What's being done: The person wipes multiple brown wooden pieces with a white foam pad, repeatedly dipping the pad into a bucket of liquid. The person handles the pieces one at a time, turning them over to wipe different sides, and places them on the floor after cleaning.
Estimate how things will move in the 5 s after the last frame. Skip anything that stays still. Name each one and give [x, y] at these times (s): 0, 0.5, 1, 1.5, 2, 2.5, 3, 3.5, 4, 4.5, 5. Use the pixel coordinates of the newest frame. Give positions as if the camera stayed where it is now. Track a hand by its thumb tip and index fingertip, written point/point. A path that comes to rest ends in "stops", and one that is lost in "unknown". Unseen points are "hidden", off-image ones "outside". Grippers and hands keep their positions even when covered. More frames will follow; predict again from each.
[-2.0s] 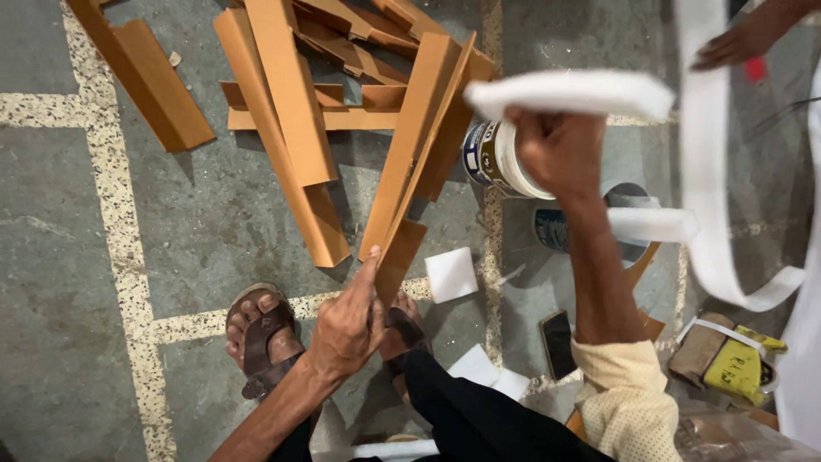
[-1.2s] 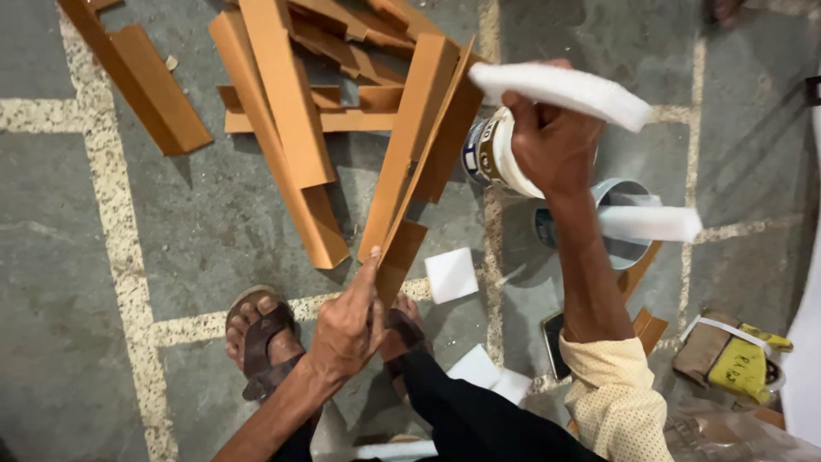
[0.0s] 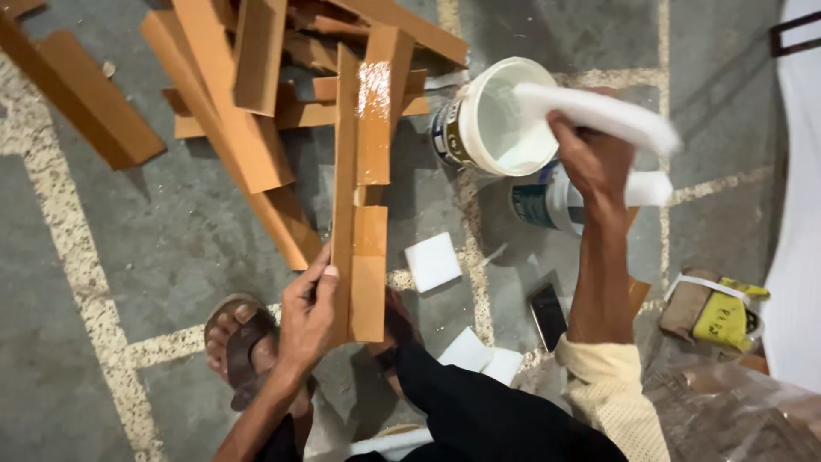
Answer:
long white foam pad: [598, 113] [521, 107] [560, 109] [436, 218] [396, 229] [404, 209] [405, 248] [453, 284] [408, 305] [421, 300] [459, 297]
notched brown L-shaped piece: [363, 195] [357, 194] [360, 185] [355, 191] [354, 189] [356, 188] [353, 191] [335, 188] stops
left hand: [332, 268]/[333, 238] [341, 277]/[337, 243] [340, 272]/[359, 254] [349, 274]/[372, 267] [356, 281]/[369, 268] [356, 283]/[353, 249] [353, 281]/[350, 250] [341, 275]/[333, 241] [338, 276]/[329, 242] [337, 277]/[327, 240] [334, 274]/[323, 239]
right hand: [549, 114]/[564, 102] [494, 131]/[497, 122] [541, 131]/[542, 136] [401, 244]/[399, 222] [377, 217]/[374, 192] [377, 210]/[370, 197] [381, 260]/[372, 248] [401, 293]/[392, 283] [383, 313]/[369, 292] [393, 290]/[377, 263] [405, 308]/[389, 286]

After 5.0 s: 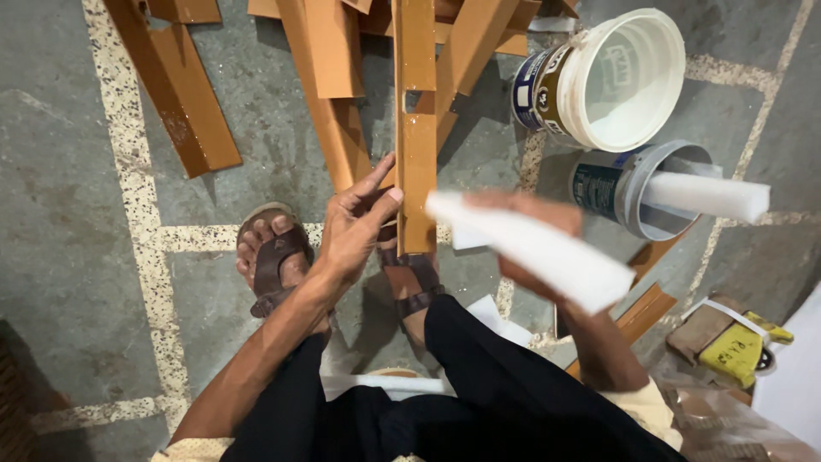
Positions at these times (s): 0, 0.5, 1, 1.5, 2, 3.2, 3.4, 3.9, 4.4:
long white foam pad: [531, 246] [553, 259] [710, 101] [644, 51] [722, 92] [576, 199] [616, 222] [558, 213] [579, 213]
notched brown L-shaped piece: [416, 103] [435, 104] [425, 208] [437, 144] [457, 138] [479, 133] [486, 135] [494, 136] [496, 142]
left hand: [396, 195]/[390, 157] [401, 199]/[397, 159] [373, 176]/[392, 198] [340, 157]/[350, 113] [373, 153]/[353, 102] [449, 161]/[436, 95] [461, 172]/[450, 104] [467, 179]/[457, 113] [471, 184]/[463, 113]
right hand: [468, 244]/[458, 218] [504, 256]/[491, 242] [654, 103]/[672, 96] [611, 75]/[625, 63] [681, 111]/[679, 111] [539, 181]/[555, 162] [557, 181]/[591, 158] [528, 189]/[539, 173] [551, 172]/[578, 151]

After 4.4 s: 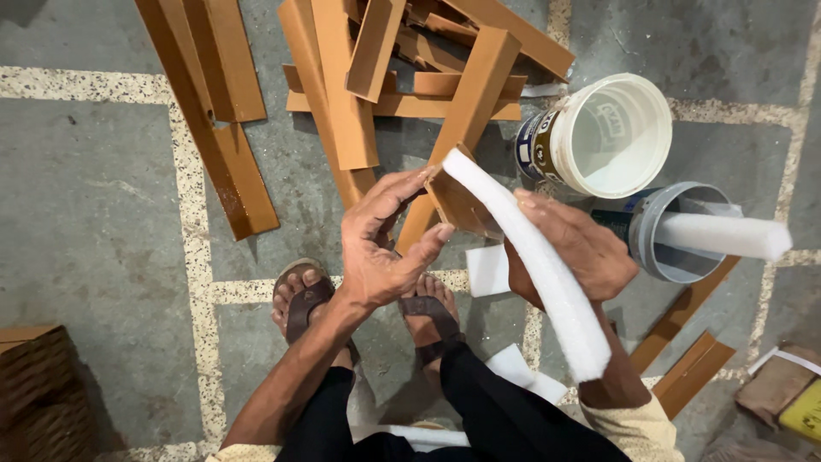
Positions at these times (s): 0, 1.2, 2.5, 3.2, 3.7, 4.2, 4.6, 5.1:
long white foam pad: [539, 254] [586, 255] [579, 157] [451, 79] [426, 76] [422, 90] [615, 111] [694, 134]
notched brown L-shaped piece: [463, 198] [468, 197] [470, 193] [419, 210] [414, 210] [411, 213] [416, 208] [451, 212]
left hand: [446, 233]/[433, 176] [452, 237]/[440, 175] [441, 168]/[459, 191] [399, 236]/[412, 222] [393, 240]/[403, 227] [391, 238]/[401, 223] [397, 241]/[410, 231] [411, 248]/[421, 240]
right hand: [514, 220]/[529, 201] [539, 224]/[556, 213] [533, 166]/[545, 158] [447, 92]/[445, 78] [439, 87]/[434, 73] [430, 118]/[426, 108] [556, 123]/[563, 118] [643, 144]/[653, 135]

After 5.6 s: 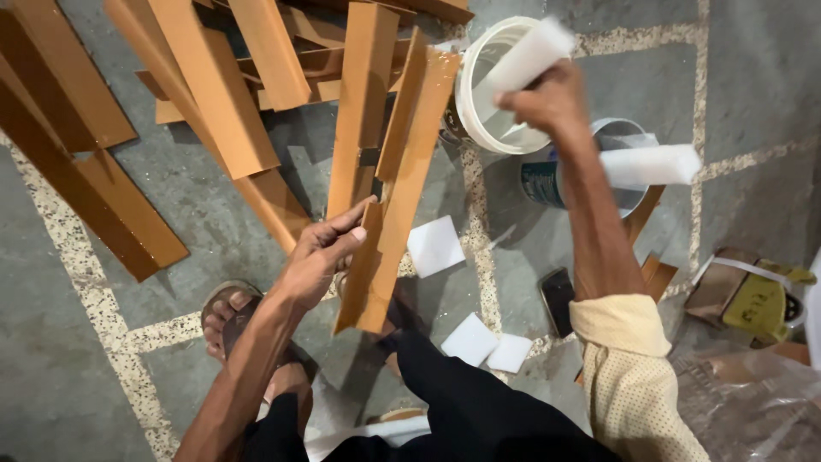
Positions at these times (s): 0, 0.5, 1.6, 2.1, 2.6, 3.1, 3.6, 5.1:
long white foam pad: [523, 64] [620, 90] [529, 94] [490, 186] [631, 44] [520, 21] [470, 201] [520, 76]
notched brown L-shaped piece: [396, 190] [430, 189] [437, 179] [435, 177] [435, 180] [433, 172] [430, 174] [437, 149]
left hand: [362, 234]/[371, 203] [398, 239]/[401, 196] [407, 233]/[413, 218] [404, 229]/[411, 217] [403, 228]/[412, 215] [401, 226]/[407, 212] [398, 218]/[411, 211] [408, 212]/[409, 193]
right hand: [502, 96]/[512, 76] [581, 120]/[583, 120] [489, 124]/[490, 113] [466, 215]/[457, 211] [561, 65]/[565, 70] [516, 41]/[517, 25] [449, 225]/[443, 216] [508, 96]/[510, 73]

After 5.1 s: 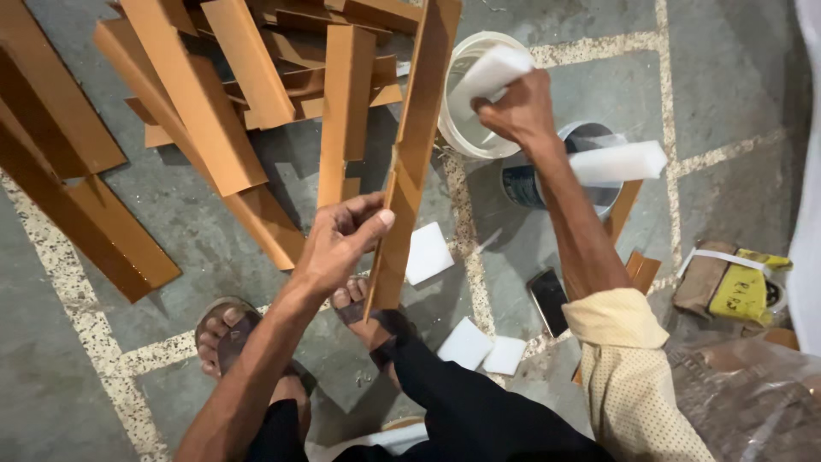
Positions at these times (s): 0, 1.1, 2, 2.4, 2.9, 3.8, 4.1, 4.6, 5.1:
long white foam pad: [489, 78] [540, 119] [544, 180] [487, 133] [477, 282] [536, 155] [499, 218] [488, 203] [525, 148]
notched brown L-shaped piece: [410, 154] [438, 121] [436, 112] [436, 113] [437, 106] [403, 114] [401, 114] stops
left hand: [385, 217]/[388, 199] [411, 171]/[427, 194] [413, 183]/[419, 174] [420, 181]/[423, 158] [420, 180]/[421, 149] [390, 169]/[390, 144] [389, 173]/[383, 145] [386, 172]/[385, 147] [379, 175]/[379, 148]
right hand: [479, 99]/[479, 77] [496, 147]/[502, 137] [482, 214]/[477, 202] [458, 131]/[454, 123] [450, 284]/[436, 263] [484, 168]/[480, 155] [463, 228]/[453, 219] [461, 209]/[449, 195] [477, 172]/[477, 171]

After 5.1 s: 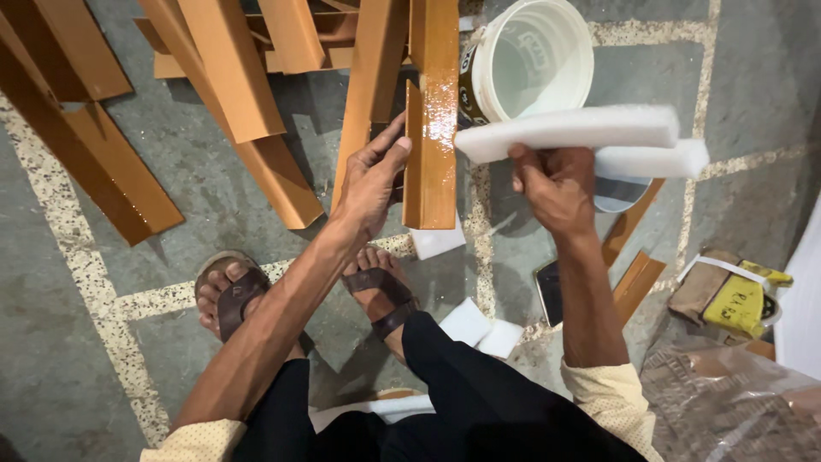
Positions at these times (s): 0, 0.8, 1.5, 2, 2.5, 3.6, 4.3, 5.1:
long white foam pad: [567, 130] [656, 182] [635, 133] [624, 172] [609, 237] [515, 151] stops
notched brown L-shaped piece: [434, 80] [434, 77] [399, 89] [400, 91] [410, 95] [385, 98] [127, 78] outside
left hand: [408, 139]/[410, 110] [406, 150]/[406, 118] [373, 174]/[367, 135] [374, 174]/[367, 136] [378, 184]/[377, 143] [359, 193]/[352, 152] [191, 207]/[144, 146] [43, 268]/[17, 239]
right hand: [512, 148]/[512, 148] [586, 166]/[597, 152] [590, 125]/[605, 119] [580, 175]/[597, 168] [606, 237]/[617, 198] [510, 198]/[517, 190] [430, 216]/[441, 210] [371, 199]/[363, 166]

